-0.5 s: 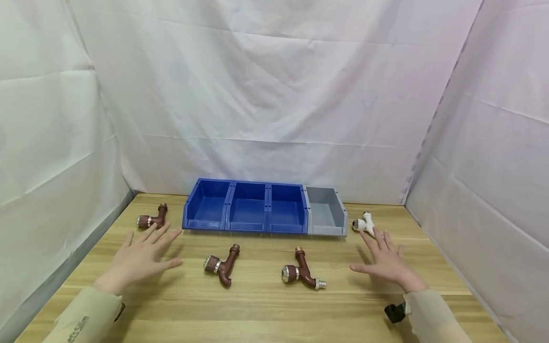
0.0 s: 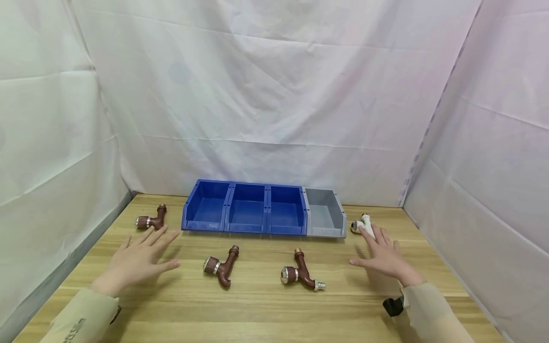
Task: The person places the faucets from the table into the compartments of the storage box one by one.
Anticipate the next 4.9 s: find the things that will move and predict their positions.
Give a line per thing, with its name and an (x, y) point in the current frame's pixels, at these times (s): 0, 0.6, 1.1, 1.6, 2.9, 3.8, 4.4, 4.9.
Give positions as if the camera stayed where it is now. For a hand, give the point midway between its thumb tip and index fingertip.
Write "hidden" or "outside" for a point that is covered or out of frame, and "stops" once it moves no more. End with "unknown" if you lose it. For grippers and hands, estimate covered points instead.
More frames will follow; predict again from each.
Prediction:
right hand: (357, 245) (355, 228) (352, 215) (353, 209) (344, 215) (345, 219) stops

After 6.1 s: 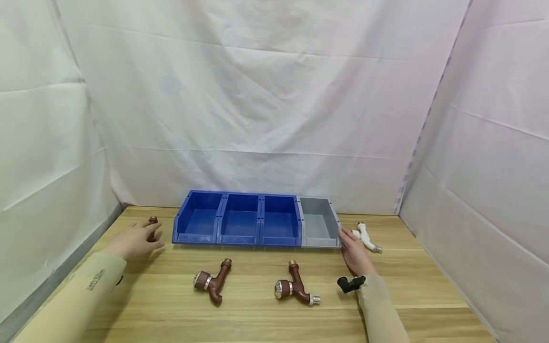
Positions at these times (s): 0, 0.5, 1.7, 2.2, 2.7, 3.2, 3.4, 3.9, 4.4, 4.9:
brown faucet with chrome-trimmed knob: (151, 231) (151, 231) (151, 229) (152, 229) (152, 229) (152, 228) (152, 227) (148, 224) (147, 216) (148, 212)
left hand: (159, 235) (158, 237) (156, 238) (156, 238) (155, 239) (156, 240) (155, 238) (149, 238) (154, 226) (156, 223)

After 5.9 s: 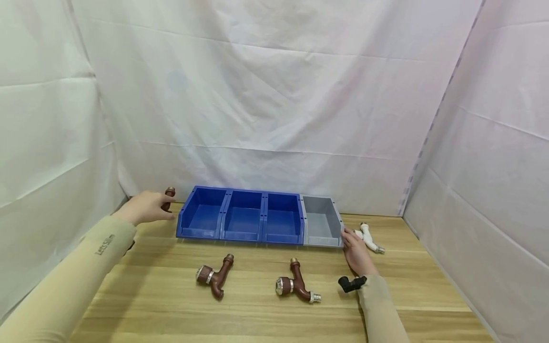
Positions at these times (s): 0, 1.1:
brown faucet with chrome-trimmed knob: (166, 200) (180, 198)
left hand: (174, 210) (187, 210)

